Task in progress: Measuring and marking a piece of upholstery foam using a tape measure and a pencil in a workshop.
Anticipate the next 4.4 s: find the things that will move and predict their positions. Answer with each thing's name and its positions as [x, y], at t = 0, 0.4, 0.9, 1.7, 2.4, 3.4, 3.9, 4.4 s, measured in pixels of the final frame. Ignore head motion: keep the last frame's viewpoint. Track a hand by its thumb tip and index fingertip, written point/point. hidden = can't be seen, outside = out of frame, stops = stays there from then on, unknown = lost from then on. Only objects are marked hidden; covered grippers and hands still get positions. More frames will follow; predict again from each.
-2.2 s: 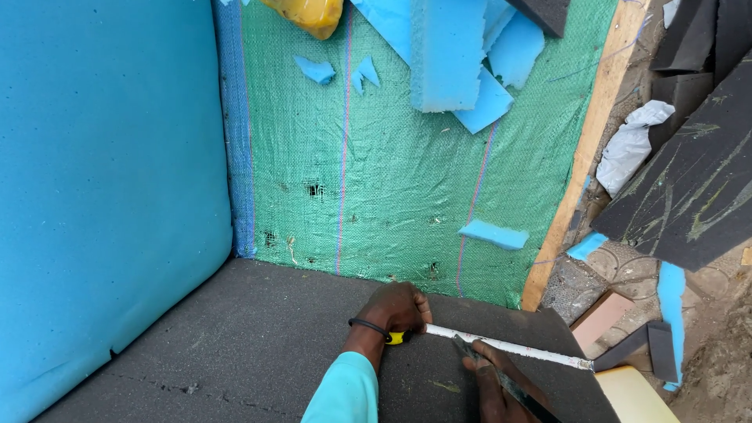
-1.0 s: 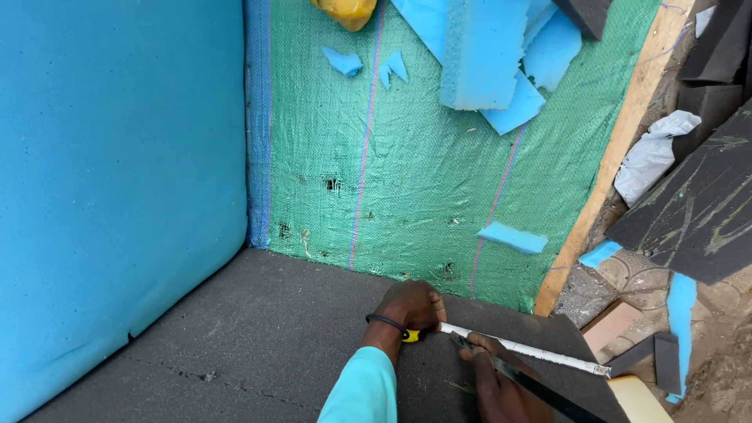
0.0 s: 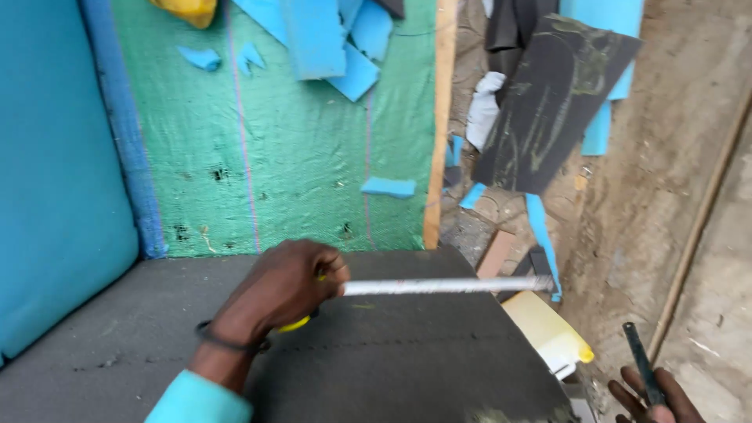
yellow tape measure: [296, 320] [302, 417] [297, 392] [303, 372] [317, 368] [319, 365] [330, 365] outside
black hacksaw blade: [509, 360] outside [648, 400] [590, 379] [425, 391] [446, 392] outside outside
left hand: [336, 282]/[339, 293] [346, 375]/[349, 379] [338, 356]/[341, 359] [339, 342]/[343, 341] [348, 341]/[350, 343] [346, 327]/[352, 326] [351, 368]/[354, 373] outside

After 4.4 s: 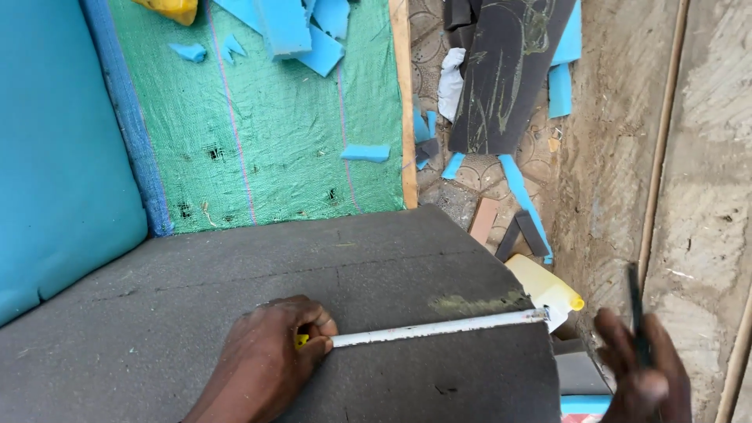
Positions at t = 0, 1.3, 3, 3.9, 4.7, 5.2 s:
yellow tape measure: [301, 341] [308, 349] [313, 321] [260, 335] [248, 333] [265, 353]
black hacksaw blade: [639, 335] [621, 303] [607, 405] [613, 370] [568, 359] [602, 355]
left hand: [324, 345]/[332, 348] [324, 352]/[328, 353] [327, 325]/[332, 327] [296, 325]/[292, 328] [272, 322]/[273, 324] [308, 325]/[302, 330]
right hand: [655, 383]/[639, 318] [606, 316]/[602, 285] [575, 345]/[563, 307] [617, 329]/[595, 297] [556, 328]/[531, 294] [596, 335]/[567, 293]

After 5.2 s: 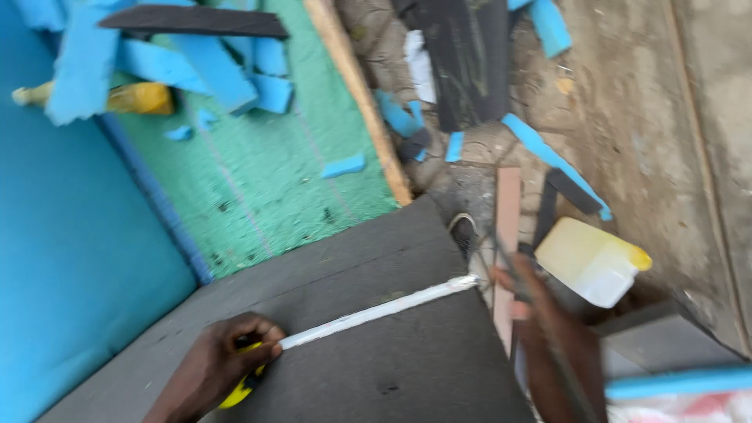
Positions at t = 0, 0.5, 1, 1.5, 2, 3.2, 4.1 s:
yellow tape measure: [244, 374] [282, 339] [294, 337] [292, 338] [276, 338] [257, 362] [113, 408]
black hacksaw blade: [546, 329] [392, 392] [308, 420] [319, 421] outside outside [396, 377]
left hand: [282, 343]/[280, 349] [297, 338]/[302, 336] [296, 335]/[307, 334] [293, 338]/[304, 336] [283, 339]/[293, 337] [270, 320]/[271, 311] [142, 369]/[152, 366]
right hand: [523, 309]/[512, 265] [366, 389]/[377, 353] [289, 401]/[283, 367] [301, 400]/[292, 365] [312, 406]/[306, 373] [295, 404]/[292, 377] [370, 365]/[402, 318]

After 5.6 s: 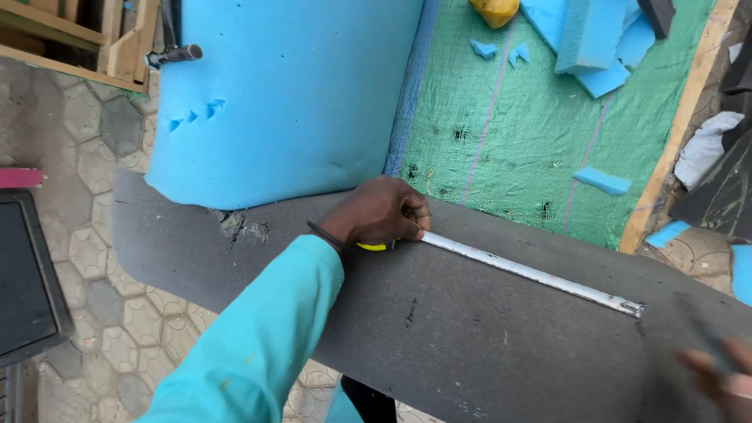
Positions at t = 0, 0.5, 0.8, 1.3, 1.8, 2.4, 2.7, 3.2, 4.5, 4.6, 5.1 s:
yellow tape measure: [376, 243] [408, 231] [410, 231] [411, 237] [412, 222] [413, 221] [413, 222] [411, 207] [387, 217] [387, 219] [393, 221]
black hacksaw blade: [717, 349] [450, 313] [450, 304] [461, 326] [464, 301] [465, 336] [469, 310] [702, 351] [664, 378] [677, 409] [481, 273]
left hand: [422, 236]/[426, 232] [418, 229]/[424, 235] [417, 230]/[424, 236] [419, 236]/[423, 242] [429, 226]/[430, 229] [428, 227]/[430, 230] [427, 228]/[430, 232] [426, 214]/[429, 213] [424, 216]/[426, 219] [422, 216]/[425, 218] [427, 213]/[430, 214]
right hand: [689, 361]/[686, 337] [440, 282]/[443, 262] [438, 279]/[439, 262] [464, 327]/[470, 315] [459, 289]/[456, 284] [478, 333]/[474, 324] [477, 306]/[473, 297] [688, 345]/[711, 342] [666, 390]/[675, 380] [662, 415]/[665, 406] [490, 261]/[484, 265]

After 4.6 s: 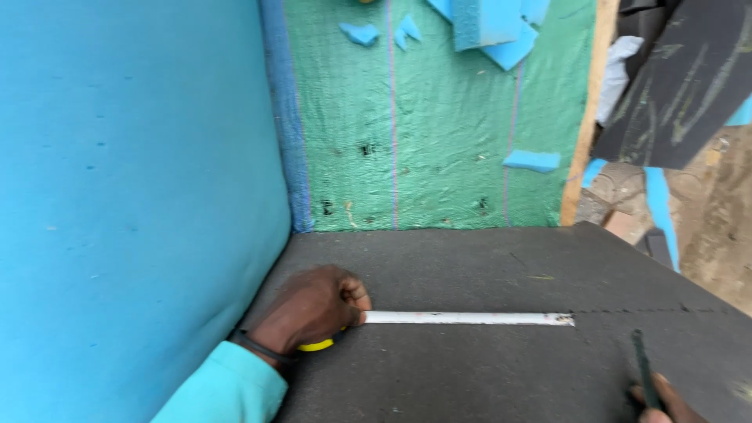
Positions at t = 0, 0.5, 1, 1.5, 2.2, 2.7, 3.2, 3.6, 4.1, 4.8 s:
yellow tape measure: [317, 342] [326, 339] [336, 342] [336, 335] [338, 324] [351, 260] [351, 258] [354, 256] stops
black hacksaw blade: [647, 378] [447, 349] [427, 353] [425, 363] [435, 345] [534, 338] [534, 338] [524, 331] [475, 259] [456, 246]
left hand: [360, 318]/[364, 317] [364, 313]/[369, 312] [372, 313]/[376, 311] [371, 305]/[374, 302] [363, 285]/[373, 286] [368, 251]/[372, 252] [367, 252]/[372, 251] [371, 252]/[373, 251] stops
right hand: [638, 393]/[634, 372] [455, 342]/[445, 325] [425, 343]/[418, 327] [432, 354]/[420, 371] [428, 324]/[418, 316] [549, 323]/[534, 324] [536, 329]/[521, 319] [527, 314]/[511, 312] [400, 236]/[396, 247] [393, 240]/[387, 247]

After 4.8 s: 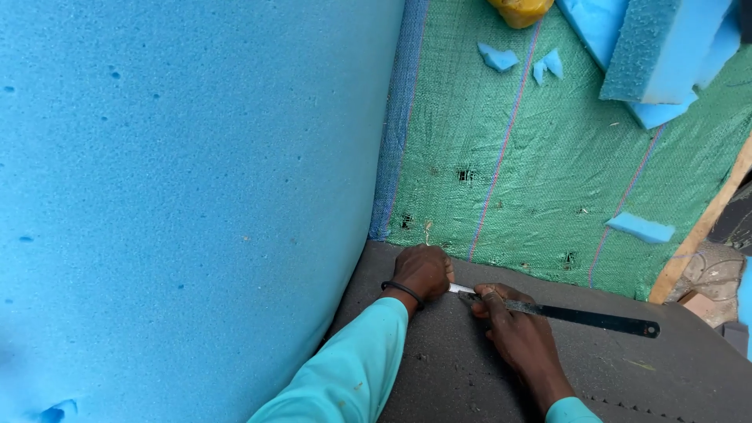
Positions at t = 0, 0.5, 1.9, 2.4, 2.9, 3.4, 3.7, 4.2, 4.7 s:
yellow tape measure: [431, 288] [422, 291] [421, 275] outside outside outside outside outside outside
black hacksaw blade: [558, 314] [565, 310] outside outside outside outside outside outside outside
left hand: [448, 281]/[451, 285] [449, 276]/[449, 275] [448, 245]/[447, 247] [480, 422]/[477, 422] outside outside outside outside outside
right hand: [489, 289]/[475, 290] [488, 285]/[477, 290] outside outside outside outside outside outside outside

